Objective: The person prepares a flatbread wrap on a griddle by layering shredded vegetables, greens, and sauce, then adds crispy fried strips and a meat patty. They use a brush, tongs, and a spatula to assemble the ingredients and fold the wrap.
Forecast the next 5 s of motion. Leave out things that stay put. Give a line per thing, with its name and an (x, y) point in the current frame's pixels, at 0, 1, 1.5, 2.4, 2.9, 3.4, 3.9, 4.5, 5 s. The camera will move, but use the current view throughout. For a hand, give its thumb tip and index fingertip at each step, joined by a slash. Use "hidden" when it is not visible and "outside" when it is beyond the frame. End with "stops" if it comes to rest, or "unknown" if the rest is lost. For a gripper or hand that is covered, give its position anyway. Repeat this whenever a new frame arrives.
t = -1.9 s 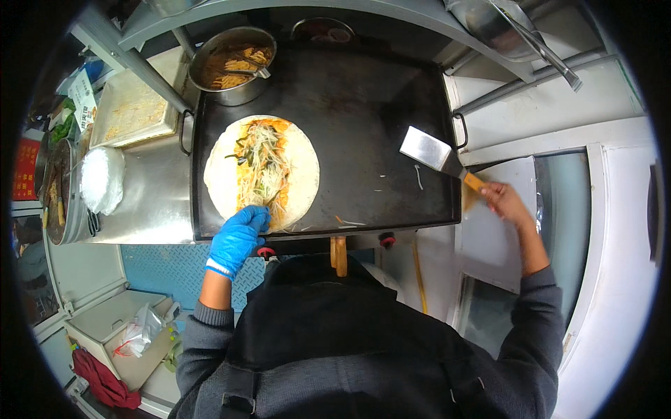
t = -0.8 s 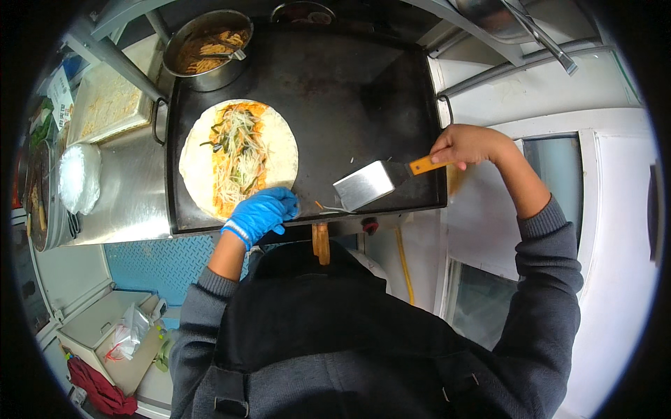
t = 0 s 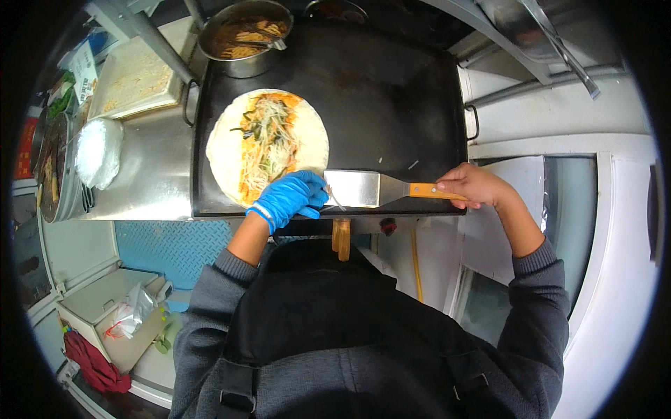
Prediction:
metal spatula with wooden handle: (380, 189) (403, 160) (411, 177) (400, 188) stops
small steel pot of braised tofu: (246, 40) (246, 40) (249, 35) (246, 66) (97, 227) (83, 240) (92, 178) (96, 154) (97, 151)
metal tongs: (262, 41) (262, 41) (262, 41) (259, 86) (104, 243) (88, 250) (95, 191) (110, 158) (112, 159)
plastic-wrapped round white stack: (99, 153) (99, 153) (99, 153) (99, 153) (99, 153) (127, 140) (157, 132) (163, 138) (163, 138)
left hand: (319, 187)/(325, 184) (232, 131)/(240, 129) (224, 39)/(220, 48) (203, 82)/(200, 87) (86, 252)/(87, 246) (77, 258)/(78, 255) (80, 193)/(81, 197) (83, 168)/(81, 176) (74, 191)/(82, 188)
right hand: (436, 184)/(434, 195) (427, 219)/(428, 226) (399, 240)/(411, 235) (423, 159)/(420, 164) (154, 140)/(153, 137) (145, 160)/(137, 157) (176, 146)/(173, 142) (107, 178)/(112, 153) (92, 182)/(104, 172)

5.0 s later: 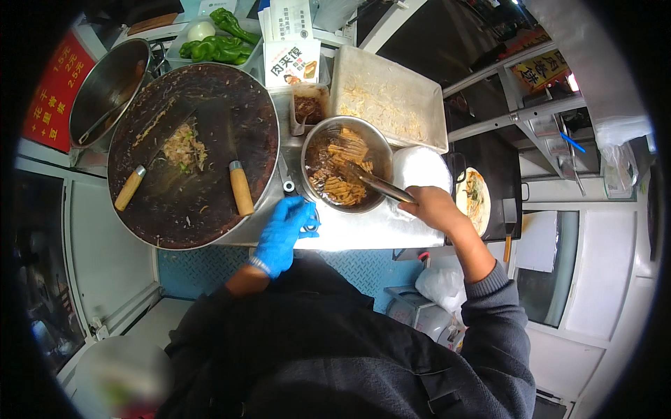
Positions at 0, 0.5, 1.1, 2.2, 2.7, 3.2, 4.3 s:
metal tongs: (377, 183) (400, 188) (376, 184) (416, 180) (386, 159) (255, 92) (394, 172)
scored slab of fried tofu: hidden hidden hidden (356, 172) (282, 170) (203, 128) (203, 128)
left hand: (308, 206)/(305, 203) (253, 250)/(258, 240) (253, 253)/(257, 245) (240, 255)/(246, 248) (217, 266)/(222, 258) (190, 280)/(195, 275) (255, 257)/(258, 252)
right hand: (400, 207)/(410, 201) (423, 215)/(428, 215) (399, 205)/(408, 200) (443, 213)/(450, 218) (427, 203)/(435, 206) (277, 101)/(291, 99) (430, 181)/(430, 173)

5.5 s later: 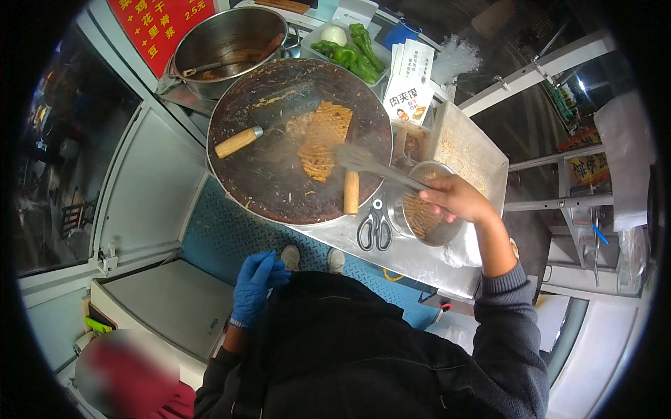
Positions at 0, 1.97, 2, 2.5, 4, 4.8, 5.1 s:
small steel pot of braised tofu: (428, 204) (427, 203) (427, 203) (428, 214) (524, 216) stops
metal tongs: (386, 171) (452, 221) (453, 220) (436, 236) (531, 226) stops
left hand: (268, 259)/(272, 256) (401, 200)/(390, 204) (400, 200)/(390, 204) (399, 210)/(396, 201) (518, 204)/(514, 203) (456, 241)/(454, 232) (264, 196)/(259, 189)
right hand: (423, 195)/(430, 205) (452, 244)/(462, 227) (452, 242)/(462, 224) (450, 229)/(442, 239) (526, 328)/(513, 329) (490, 281)/(486, 285) (369, 223)/(381, 208)

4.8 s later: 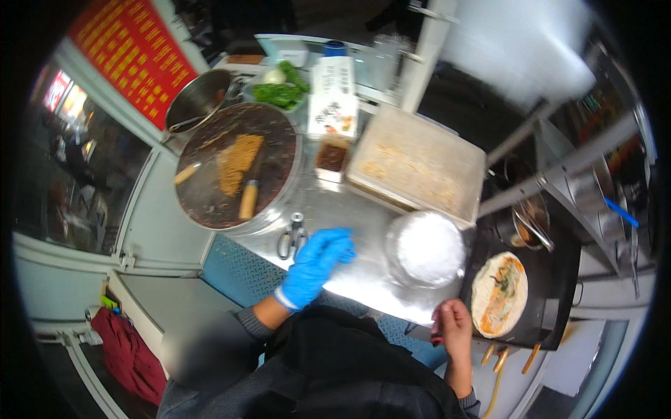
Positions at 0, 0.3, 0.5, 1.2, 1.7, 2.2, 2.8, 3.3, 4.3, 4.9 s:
cleaver with wooden handle: (256, 174) (256, 174) (259, 171) (272, 151) (247, 156) (234, 167) (229, 197) (245, 181) (264, 142) (250, 157)
left hand: (341, 244)/(346, 235) (182, 204)/(181, 200) (185, 182)/(180, 170) (236, 185)/(235, 174) (268, 115)/(280, 106) (258, 125)/(274, 114) (221, 194)/(226, 190) (235, 156)/(248, 152) (265, 108)/(274, 100) (259, 121)/(270, 114)
right hand: (441, 306)/(436, 311) (272, 230)/(286, 217) (258, 204)/(278, 182) (280, 187)/(294, 179) (246, 189)/(261, 195) (227, 208)/(238, 216) (215, 244)/(232, 248) (232, 234)/(249, 242) (274, 172)/(294, 175) (261, 189)/(279, 193)

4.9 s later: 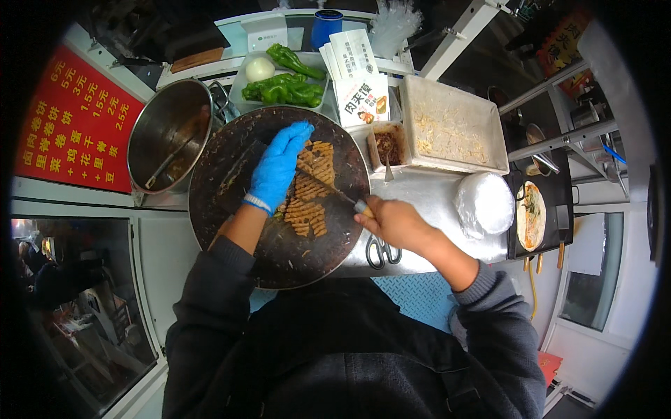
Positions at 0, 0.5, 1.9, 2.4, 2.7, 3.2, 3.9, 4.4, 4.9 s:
cleaver with wooden handle: (330, 189) (325, 201) (342, 152) (334, 188) (353, 201) (338, 209) (376, 216) (534, 236) (541, 210)
scored slab of fried tofu: (316, 168) (316, 168) (316, 168) (305, 196) (311, 189) (310, 186) (357, 195) (539, 215) (536, 201)
scored slab of fried tofu: (305, 216) (305, 216) (305, 216) (314, 215) (324, 214) (322, 211) (363, 223) (537, 233) (537, 215)
left hand: (301, 134)/(306, 119) (304, 145)/(311, 129) (297, 242)/(277, 194) (305, 222)/(280, 171) (312, 215)/(293, 171) (312, 203)/(293, 168) (359, 207)/(336, 169) (539, 222)/(534, 196) (532, 212)/(522, 189)
right hand: (355, 219)/(371, 213) (350, 234)/(367, 231) (365, 183)/(381, 181) (373, 218)/(380, 225) (375, 224)/(365, 240) (350, 233)/(339, 247) (393, 238)/(373, 256) (538, 251)/(524, 258) (544, 229)/(535, 235)

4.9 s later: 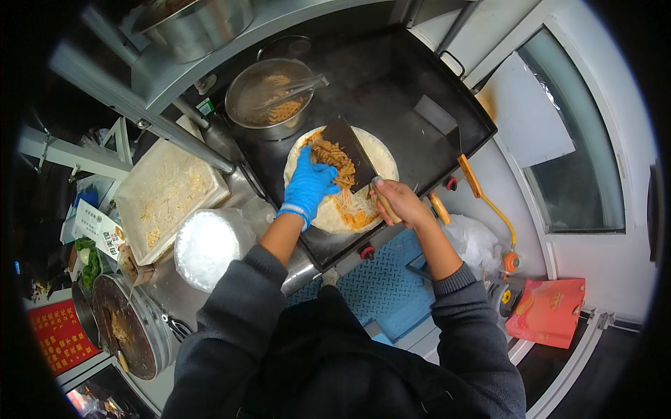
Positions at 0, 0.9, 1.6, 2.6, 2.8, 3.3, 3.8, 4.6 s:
cleaver with wooden handle: (351, 155) (381, 177) (133, 317) (389, 204) (386, 198) (364, 174) (124, 319) (121, 326)
left hand: (336, 172)/(309, 151) (231, 266)/(229, 247) (114, 320)/(111, 309) (126, 329)/(125, 316) (126, 330)/(124, 317) (129, 358)/(128, 346) (125, 360)/(113, 356) (105, 353)/(102, 351)
right hand: (377, 178)/(371, 196) (413, 212)/(390, 228) (139, 320)/(150, 329) (411, 239)/(408, 252) (409, 234)/(413, 247) (402, 218)/(388, 234) (142, 333)/(151, 333) (109, 315)/(113, 310)

